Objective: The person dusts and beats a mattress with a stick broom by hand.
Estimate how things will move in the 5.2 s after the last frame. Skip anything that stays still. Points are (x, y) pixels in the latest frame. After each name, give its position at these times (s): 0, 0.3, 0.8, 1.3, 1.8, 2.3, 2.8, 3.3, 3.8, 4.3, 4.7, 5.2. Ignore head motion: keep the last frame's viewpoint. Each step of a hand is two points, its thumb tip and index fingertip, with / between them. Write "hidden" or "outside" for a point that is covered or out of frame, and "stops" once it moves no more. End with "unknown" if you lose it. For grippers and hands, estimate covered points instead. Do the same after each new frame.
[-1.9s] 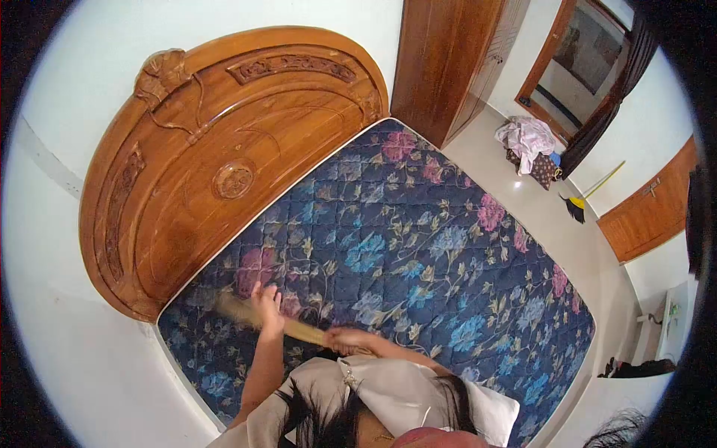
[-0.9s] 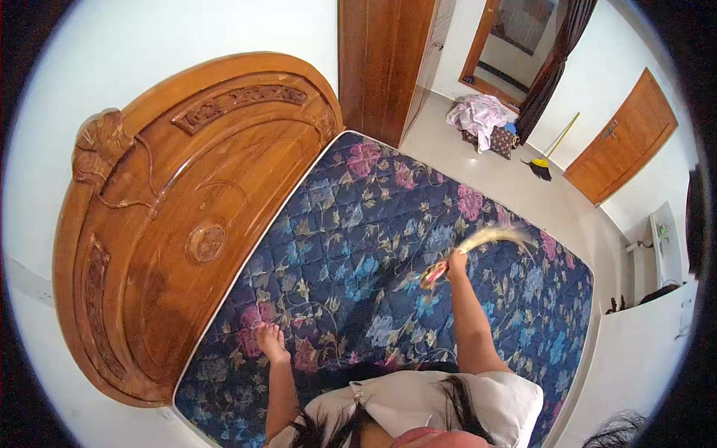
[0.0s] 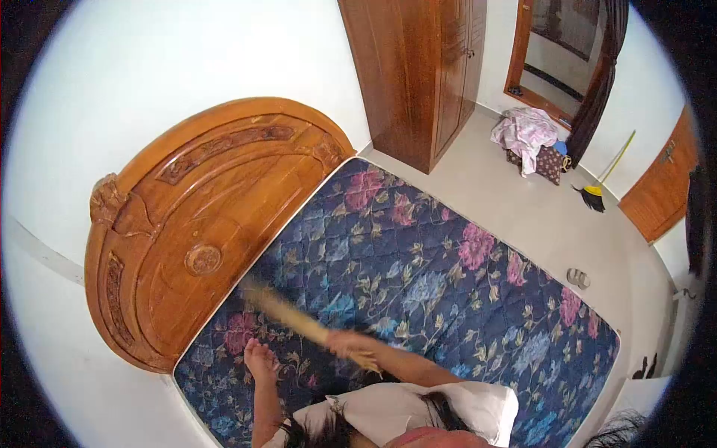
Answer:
stick broom with pink binding: (300, 321) (416, 225) (370, 265) (322, 231) (504, 189) (425, 180) (367, 214) (355, 175) (341, 175) (358, 175) (402, 151) (383, 108)
single thin broom stick: hidden hidden hidden hidden hidden hidden hidden hidden (455, 205) (443, 209) (507, 150) hidden
left hand: (256, 344)/(252, 339) (279, 337)/(275, 332) (293, 309)/(291, 304) (299, 224)/(302, 221) (294, 216)/(296, 215) (304, 213)/(306, 212) (321, 220)/(325, 219) (362, 220)/(371, 222) (372, 219)/(373, 219) (391, 216)/(391, 216) (418, 182)/(415, 178) (386, 155)/(394, 153)
right hand: (334, 334)/(333, 338) (411, 246)/(410, 248) (413, 303)/(409, 304) (353, 275)/(351, 276) (465, 207)/(478, 211) (384, 233)/(393, 234) (371, 272)/(380, 276) (380, 243)/(376, 243) (475, 237)/(479, 232) (477, 241)/(477, 241) (478, 175)/(476, 181) (397, 138)/(404, 136)

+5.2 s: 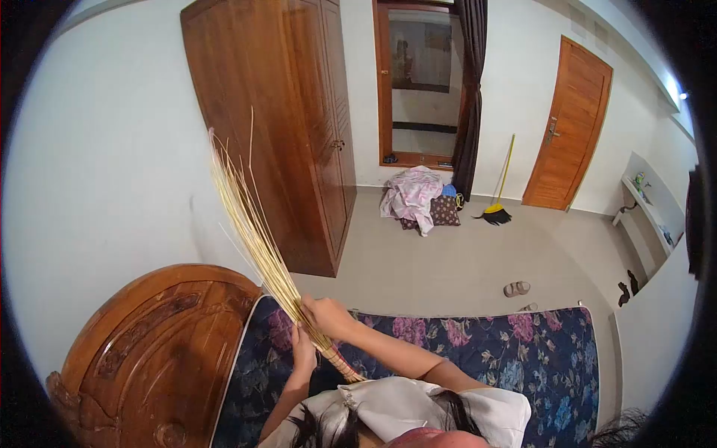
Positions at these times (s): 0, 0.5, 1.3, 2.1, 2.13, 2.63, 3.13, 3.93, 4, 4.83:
stick broom with pink binding: (277, 274) (242, 297) (272, 282) (307, 310) (308, 310) (299, 335) (471, 320) (357, 253) (357, 253) (393, 279)
left hand: (298, 322)/(304, 314) (269, 330)/(275, 324) (287, 303)/(296, 298) (324, 324)/(331, 322) (325, 324)/(331, 322) (316, 347)/(320, 345) (310, 339)/(307, 339) (361, 262)/(366, 262) (361, 264)/(366, 265) (391, 296)/(389, 297)
right hand: (303, 311)/(308, 306) (283, 334)/(287, 330) (339, 293)/(362, 295) (473, 270)/(472, 259) (474, 266)/(473, 255) (349, 351)/(345, 339) (461, 333)/(462, 338) (376, 319)/(366, 319) (376, 320)/(365, 321) (408, 330)/(408, 316)

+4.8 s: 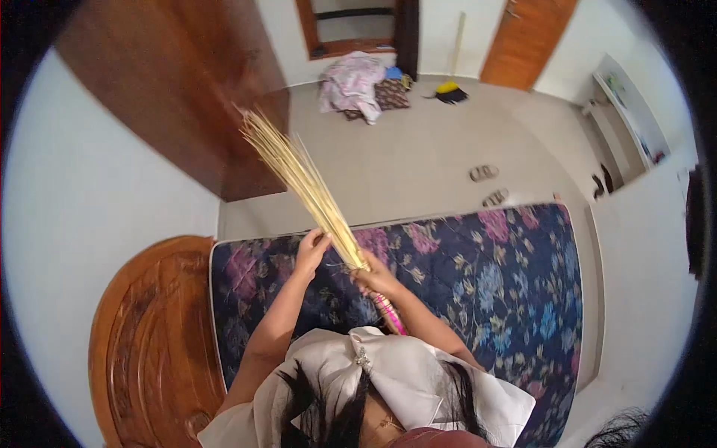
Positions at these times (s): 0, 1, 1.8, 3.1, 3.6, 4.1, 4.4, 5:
stick broom with pink binding: (325, 213) (436, 263) (402, 257) (448, 255) (493, 438) (519, 381) (520, 333) (510, 336)
left hand: (328, 233)/(328, 232) (379, 258)/(379, 254) (379, 240)/(380, 236) (438, 205)/(439, 208) (466, 263)/(467, 263) (486, 320)/(486, 319) stops
right hand: (356, 274)/(354, 254) (427, 296)/(424, 291) (431, 280)/(428, 262) (422, 290)/(432, 284) (478, 401)/(477, 416) (484, 374)/(497, 380) (486, 368)/(506, 362) (485, 363)/(495, 354)

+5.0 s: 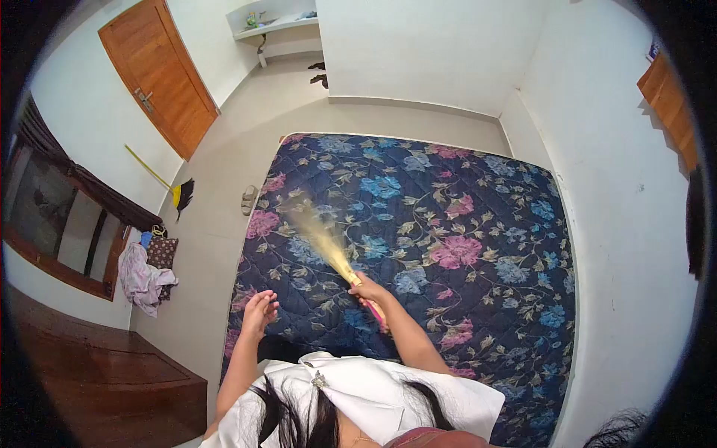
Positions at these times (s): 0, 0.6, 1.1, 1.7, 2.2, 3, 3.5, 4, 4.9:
stick broom with pink binding: (334, 255) (288, 308) (335, 265) (292, 237) (448, 189) (440, 145) (327, 177) (307, 220) (347, 130)
left hand: (266, 297)/(269, 293) (256, 292)/(260, 289) (278, 260)/(283, 258) (260, 240)/(264, 239) (273, 216)/(279, 215) (322, 195)/(323, 194) (308, 200)/(310, 199) (286, 222)/(287, 220) (234, 227)/(237, 224)
right hand: (352, 289)/(352, 273) (320, 325)/(313, 305) (341, 313)/(345, 303) (298, 285)/(307, 268) (425, 237)/(451, 216) (435, 184)/(447, 173) (359, 208)/(354, 184) (345, 229)/(331, 218) (337, 172)/(350, 157)

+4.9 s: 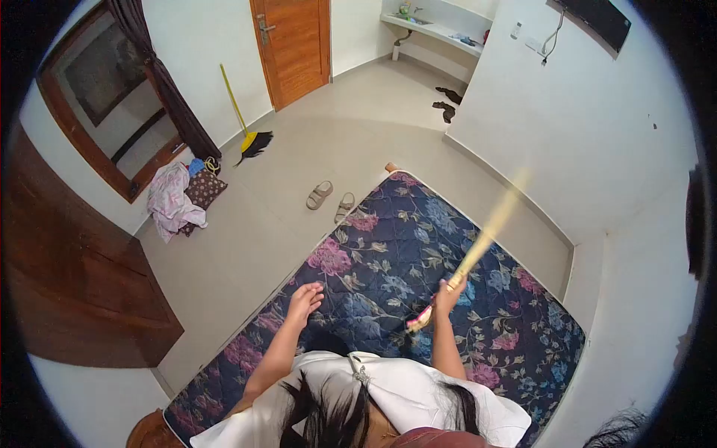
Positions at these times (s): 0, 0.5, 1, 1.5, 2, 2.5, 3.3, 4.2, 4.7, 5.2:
stick broom with pink binding: (479, 246) (390, 219) (340, 260) (355, 270) (481, 346) (553, 344) (516, 380) (477, 298) (498, 280) (481, 344)
left hand: (314, 290)/(318, 286) (303, 260)/(308, 258) (324, 264)/(328, 261) (332, 262)/(336, 259) (350, 273)/(355, 269) (419, 325)/(421, 320) (495, 352)/(497, 350) (496, 287)/(499, 288) (509, 298)/(510, 301) (513, 311)/(513, 314)
right hand: (444, 282)/(465, 275) (384, 272)/(400, 255) (364, 298)/(372, 272) (374, 312)/(380, 300) (441, 330)/(451, 336) (522, 360)/(533, 360) (497, 385)/(500, 392) (476, 329)/(485, 313) (480, 330)/(490, 324) (450, 357)/(460, 362)

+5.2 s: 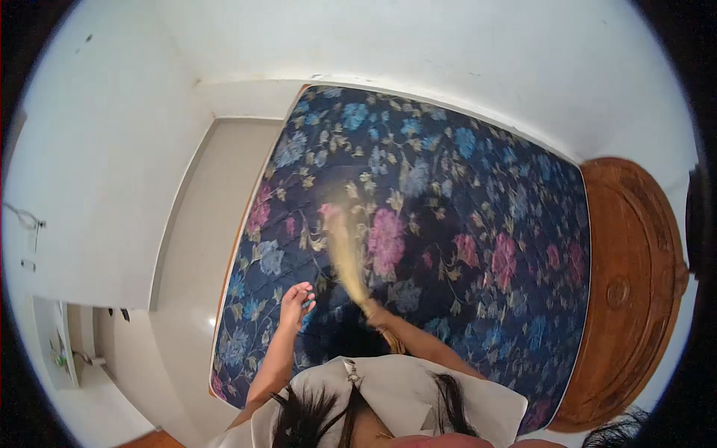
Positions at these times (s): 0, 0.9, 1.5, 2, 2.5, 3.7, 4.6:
stick broom with pink binding: (351, 274) (490, 267) (437, 314) (366, 334) (381, 289) (305, 364) (344, 334)
left hand: (304, 290)/(307, 285) (470, 318)/(470, 313) (450, 324)/(450, 318) (388, 322)/(390, 313) (315, 345)/(316, 337) (333, 365)/(340, 349) (320, 314)/(329, 313)
right hand: (377, 310)/(379, 294) (499, 319)/(504, 301) (472, 339)/(467, 321) (407, 350)/(401, 338) (394, 320)/(395, 309) (392, 387)/(376, 371) (400, 368)/(395, 363)

